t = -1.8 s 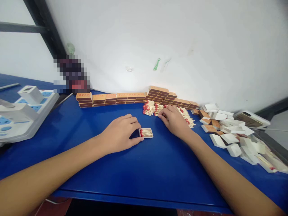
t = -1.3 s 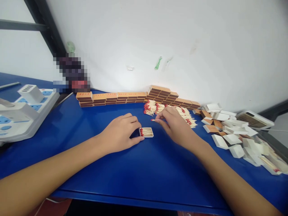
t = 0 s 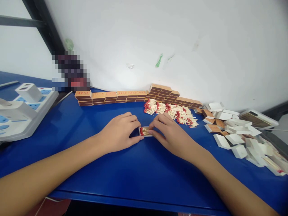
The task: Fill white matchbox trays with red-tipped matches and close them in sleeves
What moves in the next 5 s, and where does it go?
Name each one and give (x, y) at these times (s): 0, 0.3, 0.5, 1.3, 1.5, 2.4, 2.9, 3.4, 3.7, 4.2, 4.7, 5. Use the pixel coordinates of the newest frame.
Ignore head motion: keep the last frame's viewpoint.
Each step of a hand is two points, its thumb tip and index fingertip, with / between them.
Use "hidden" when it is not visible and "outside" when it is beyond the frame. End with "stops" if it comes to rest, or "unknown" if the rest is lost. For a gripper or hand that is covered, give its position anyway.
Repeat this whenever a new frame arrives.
red-tipped match: hidden hidden hidden hidden hidden (159, 114) (154, 121) (147, 130) hidden hidden hidden hidden
right hand: (150, 130)/(149, 133) (148, 129)/(149, 133) (149, 130)/(148, 133) (148, 129)/(150, 133) (147, 131)/(149, 135) (162, 114)/(162, 117) (157, 120)/(157, 123) (148, 129)/(148, 132) (162, 117)/(162, 120) (162, 113)/(162, 117) stops

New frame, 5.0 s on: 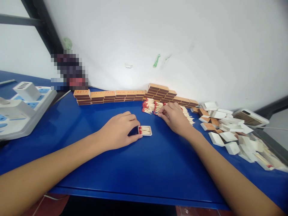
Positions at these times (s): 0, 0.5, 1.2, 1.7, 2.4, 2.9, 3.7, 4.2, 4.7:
red-tipped match: (158, 113) (157, 115) (145, 129) (145, 129) hidden hidden hidden hidden hidden
right hand: (160, 114)/(161, 115) (159, 114)/(159, 117) (147, 130)/(148, 133) (146, 130)/(147, 132) (147, 130)/(141, 134) (153, 129)/(141, 133) (156, 129)/(145, 134) (159, 119)/(154, 120) (160, 113)/(160, 115)

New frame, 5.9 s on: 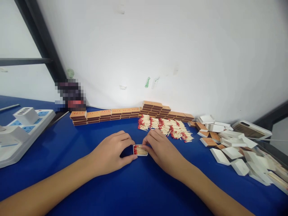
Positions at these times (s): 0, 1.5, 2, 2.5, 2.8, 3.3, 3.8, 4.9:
white matchbox tray full of matches: (140, 150) (140, 149) (139, 149) (139, 149) (139, 149) (139, 148) (141, 144) (136, 134)
orange matchbox sleeve: (189, 116) (189, 116) (189, 116) (189, 116) (189, 116) (190, 116) (191, 116) (148, 130)
left hand: (136, 156)/(135, 147) (135, 155)/(135, 146) (136, 155)/(134, 146) (136, 154)/(135, 147) (135, 154)/(134, 146) (135, 153)/(134, 146) (137, 149)/(135, 144) (133, 140)/(131, 133)
right hand: (143, 144)/(144, 148) (146, 148)/(139, 149) (146, 148)/(142, 152) (145, 150)/(135, 148) (143, 150)/(136, 150) (185, 117)/(184, 120) (188, 115)/(191, 118) (152, 129)/(153, 134)

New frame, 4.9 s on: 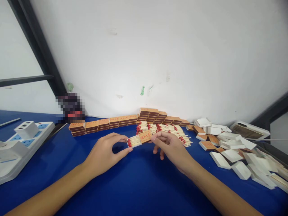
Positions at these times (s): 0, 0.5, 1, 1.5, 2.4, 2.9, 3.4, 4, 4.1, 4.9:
white matchbox tray full of matches: (134, 142) (135, 143) (135, 146) (135, 149) hidden hidden hidden hidden hidden hidden
orange matchbox sleeve: (145, 137) (146, 138) (143, 139) (136, 147) (91, 122) stops
left hand: (131, 148)/(129, 141) (131, 149)/(130, 142) (136, 155)/(131, 145) (134, 156)/(136, 145) (95, 121)/(87, 121) unknown
right hand: (149, 136)/(151, 141) (149, 137)/(149, 131) (146, 142)/(138, 133) (141, 153)/(136, 138) (149, 145)/(145, 142) (150, 146)/(146, 140) (152, 144)/(148, 139) (188, 121)/(189, 125) (198, 120)/(200, 125) (211, 119)/(215, 122)

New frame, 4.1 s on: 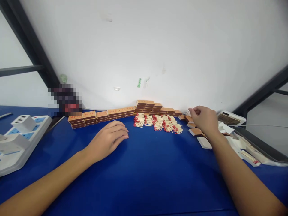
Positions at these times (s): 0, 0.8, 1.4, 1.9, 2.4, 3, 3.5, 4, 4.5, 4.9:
white matchbox tray: hidden (211, 115) (171, 120) (138, 148) stops
small bunch of red-tipped matches: hidden hidden hidden hidden (160, 129) (155, 133) stops
left hand: (128, 136)/(130, 138) (126, 137)/(125, 139) (127, 136)/(126, 138) (135, 155)/(137, 145) (133, 154)/(131, 146) stops
right hand: (189, 111)/(190, 114) (200, 109)/(203, 112) (178, 112)/(176, 113) (158, 125)/(155, 127) (161, 128)/(161, 130) (155, 132)/(157, 133) (160, 134)/(162, 136) (156, 133)/(156, 135) stops

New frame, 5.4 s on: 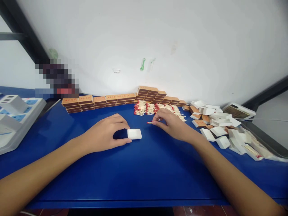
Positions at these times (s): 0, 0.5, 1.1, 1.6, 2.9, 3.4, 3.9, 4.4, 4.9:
small bunch of red-tipped matches: (152, 122) (136, 133) hidden hidden hidden (136, 139) stops
red-tipped match: hidden hidden (156, 120) (154, 122) (137, 134) (136, 138) stops
right hand: (153, 122)/(154, 125) (140, 132)/(139, 134) (159, 117)/(158, 119) (157, 120)/(158, 123) (141, 133)/(142, 135) (142, 131)/(143, 133) (160, 119)/(161, 120) (163, 118)/(165, 122) (161, 117)/(161, 119)

